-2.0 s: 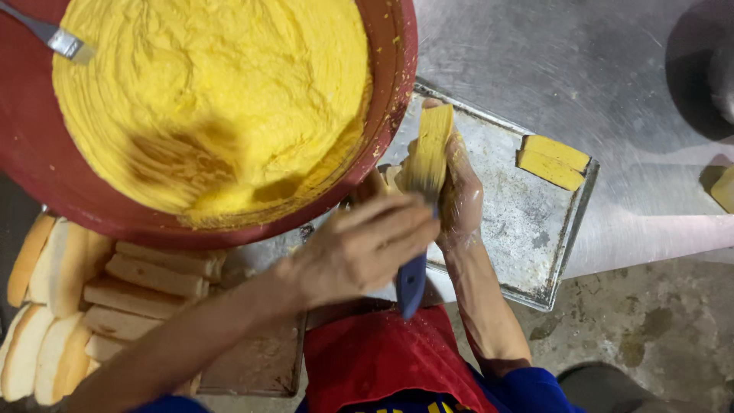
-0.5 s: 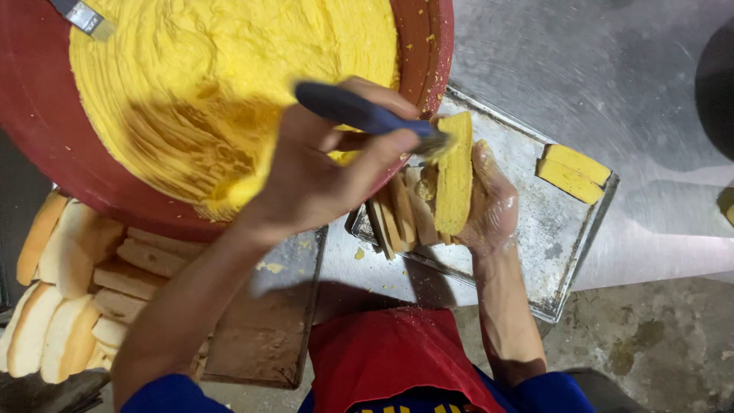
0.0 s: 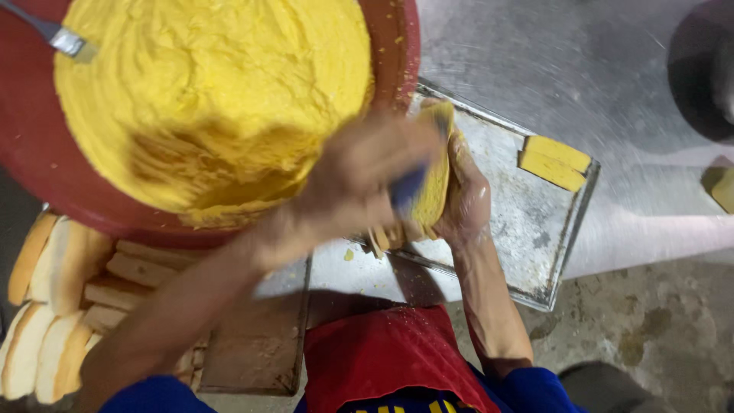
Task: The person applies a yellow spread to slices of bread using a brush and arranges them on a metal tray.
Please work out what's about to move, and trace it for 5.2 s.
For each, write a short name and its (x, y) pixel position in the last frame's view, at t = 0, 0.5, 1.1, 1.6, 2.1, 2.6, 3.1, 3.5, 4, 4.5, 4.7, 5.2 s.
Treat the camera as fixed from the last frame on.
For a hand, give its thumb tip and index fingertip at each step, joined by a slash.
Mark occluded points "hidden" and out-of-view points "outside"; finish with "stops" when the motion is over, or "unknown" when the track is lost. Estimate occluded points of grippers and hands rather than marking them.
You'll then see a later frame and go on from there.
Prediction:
blue-handled pastry brush: (415, 172) (430, 247) (265, 51) (287, 131) (265, 137) (386, 87) (421, 182) (358, 59) (386, 182) (274, 148) (259, 109) (249, 90)
long bread slice: (434, 170) (448, 147) (475, 179) (483, 165) (438, 175) (428, 168) (439, 167) (433, 175) (430, 181) (444, 164) (465, 171) (467, 172)
left hand: (420, 142)/(437, 142) (441, 238)/(451, 235) (283, 45)/(271, 32) (299, 149)/(302, 138) (288, 147)/(287, 130) (406, 129)/(415, 123) (430, 166)/(441, 162) (391, 77)/(387, 64) (412, 185)/(404, 164) (314, 154)/(310, 145) (267, 107)/(267, 100) (269, 98)/(268, 96)
right hand: (461, 149)/(437, 125) (481, 112)/(443, 97) (506, 143)/(454, 135) (508, 158)/(485, 140) (463, 157)/(435, 132) (452, 150)/(419, 135) (464, 143)/(436, 127) (456, 154)/(419, 146) (453, 154)/(428, 138) (473, 136)/(434, 115) (499, 138)/(457, 127) (500, 141)/(456, 129)

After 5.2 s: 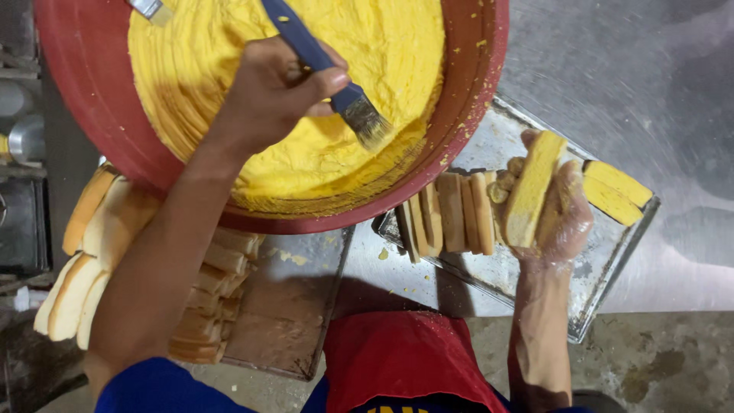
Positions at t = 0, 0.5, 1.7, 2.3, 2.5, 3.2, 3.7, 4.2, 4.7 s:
blue-handled pastry brush: (325, 71) (482, 267) (387, 45) (373, 86) (495, 188) (525, 80) (478, 113) (504, 243) (519, 280)
long bread slice: (533, 189) (526, 171) (503, 207) (512, 199) (505, 200) (507, 190) (516, 193) (539, 180) (585, 207)
left hand: (344, 83)/(341, 80) (501, 265)/(508, 256) (405, 68)/(396, 58) (395, 100)/(396, 86) (505, 182)/(529, 167) (549, 94)/(539, 86) (502, 127)/(505, 117) (517, 238)/(524, 225) (537, 288)/(550, 276)
right hand: (579, 163)/(529, 142) (579, 136)/(535, 109) (555, 173)/(475, 159) (563, 176)/(507, 151) (559, 164)/(505, 138) (572, 167)/(507, 143) (539, 188)/(517, 138) (568, 179)/(552, 145) (614, 206)/(600, 190)

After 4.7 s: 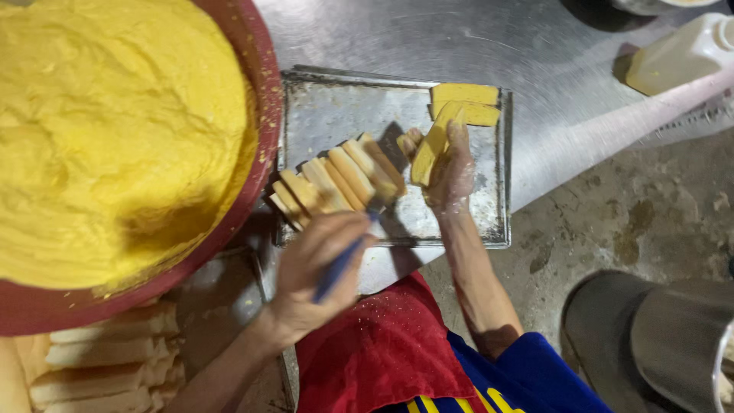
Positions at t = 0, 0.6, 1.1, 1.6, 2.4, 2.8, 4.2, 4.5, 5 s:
blue-handled pastry brush: (350, 250) (306, 225) (237, 255) (201, 256) (90, 224) (163, 180) (200, 174) (188, 144) (162, 176)
long bread slice: (437, 143) (451, 134) (443, 138) (447, 151) stops
long bread slice: (382, 163) (382, 163) (382, 163) (362, 159) (358, 173) (315, 175) (208, 222) (238, 220) (284, 206)
left hand: (374, 247)/(369, 232) (327, 220)/(318, 206) (258, 242)/(246, 231) (225, 243)/(219, 247) (105, 223)/(103, 214) (181, 193)/(181, 187) (218, 173)/(222, 164) (215, 155)/(220, 153) (181, 188)/(175, 187)
right hand: (451, 131)/(441, 122) (455, 145)/(452, 103) (413, 150)/(401, 127) (365, 166)/(358, 147) (424, 145)/(411, 123) (402, 137)/(373, 126) (318, 157)/(290, 153) (330, 160)/(309, 152) (375, 150)/(341, 149)

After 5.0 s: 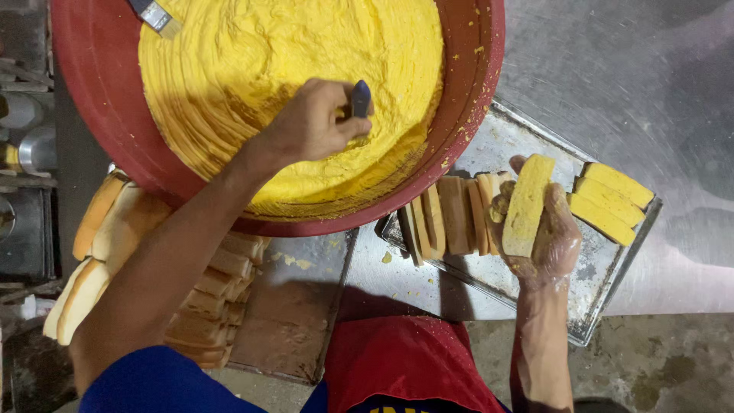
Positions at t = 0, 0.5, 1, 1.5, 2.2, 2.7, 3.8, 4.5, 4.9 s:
blue-handled pastry brush: (360, 107) (418, 161) (475, 245) (469, 198) (351, 98) (373, 111) (486, 274) (462, 127) (452, 69)
long bread slice: (528, 205) (507, 166) (501, 160) (480, 181) (531, 210) (500, 194) (510, 171) (481, 195) (480, 206)
left hand: (369, 125)/(363, 121) (437, 185)/(445, 177) (473, 255)/(483, 239) (481, 197)/(480, 190) (352, 120)/(331, 122) (384, 113)/(389, 99) (510, 265)/(524, 256) (494, 145)/(492, 142) (476, 80)/(473, 67)
right hand: (563, 184)/(519, 164) (550, 146)/(507, 121) (550, 140)/(508, 113) (518, 165)/(496, 144) (543, 204)/(527, 178) (536, 185)/(506, 162) (562, 154)/(526, 125) (519, 184)/(485, 167) (512, 191)/(476, 175)

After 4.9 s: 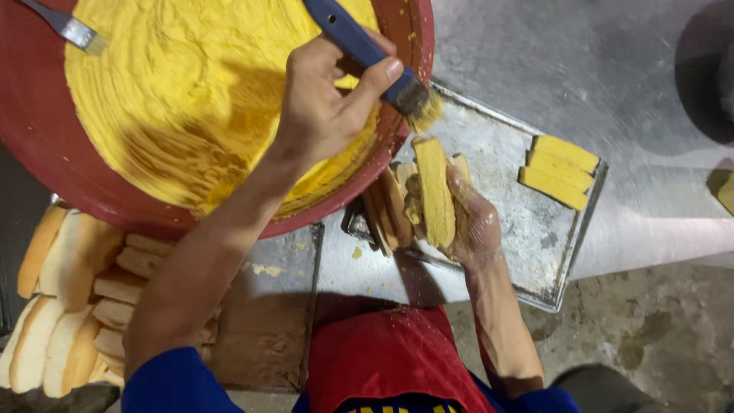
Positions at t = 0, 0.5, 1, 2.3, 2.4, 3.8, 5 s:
blue-handled pastry brush: (373, 60) (401, 213) (300, 112) (447, 70) (431, 101) (411, 208) (390, 216)
long bread slice: (435, 192) (436, 186) (474, 188) (479, 190) (480, 195) (573, 225) (546, 202)
left hand: (396, 69)/(393, 57) (421, 209)/(424, 199) (308, 126)/(297, 125) (466, 88)/(459, 82) (458, 112)/(450, 117) (426, 215)/(430, 195) (408, 222)/(407, 206)
right hand: (459, 173)/(426, 162) (462, 169)/(437, 154) (498, 171)/(471, 154) (485, 186)/(466, 153) (490, 179)/(472, 150) (551, 222)/(595, 192) (542, 211)/(578, 183)

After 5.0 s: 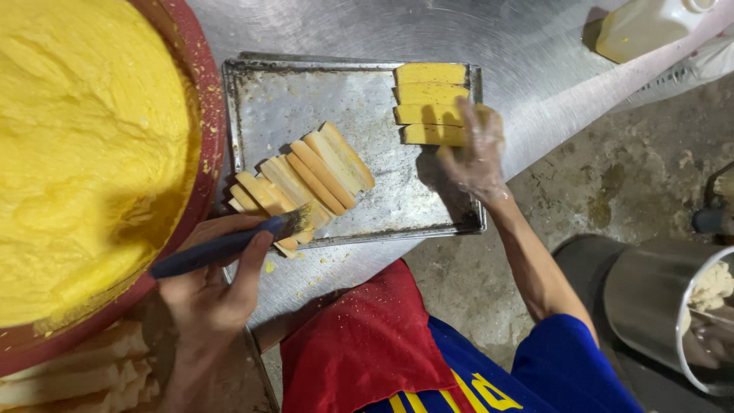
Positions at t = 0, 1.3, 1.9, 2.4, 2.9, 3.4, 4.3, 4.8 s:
blue-handled pastry brush: (235, 243) outside (104, 177) (25, 225) (180, 215) (56, 128) (120, 180) (44, 151)
long bread slice: (436, 135) (417, 154) stops
long bread slice: (347, 156) (334, 165) (347, 150) (307, 168) (256, 162) (265, 167) (273, 172) (320, 168)
left hand: (262, 238)/(249, 224) outside (124, 189)/(119, 171) (23, 224)/(21, 202) (202, 245)/(218, 233) (112, 144)/(120, 137) (138, 173)/(143, 157) (71, 163)/(69, 157)
right hand: (447, 142)/(459, 102) (333, 162)/(330, 134) (352, 127)/(333, 125) (315, 142)/(290, 136) (272, 138)/(245, 112) (277, 134)/(237, 131) (283, 141)/(251, 145) (329, 147)/(292, 142)

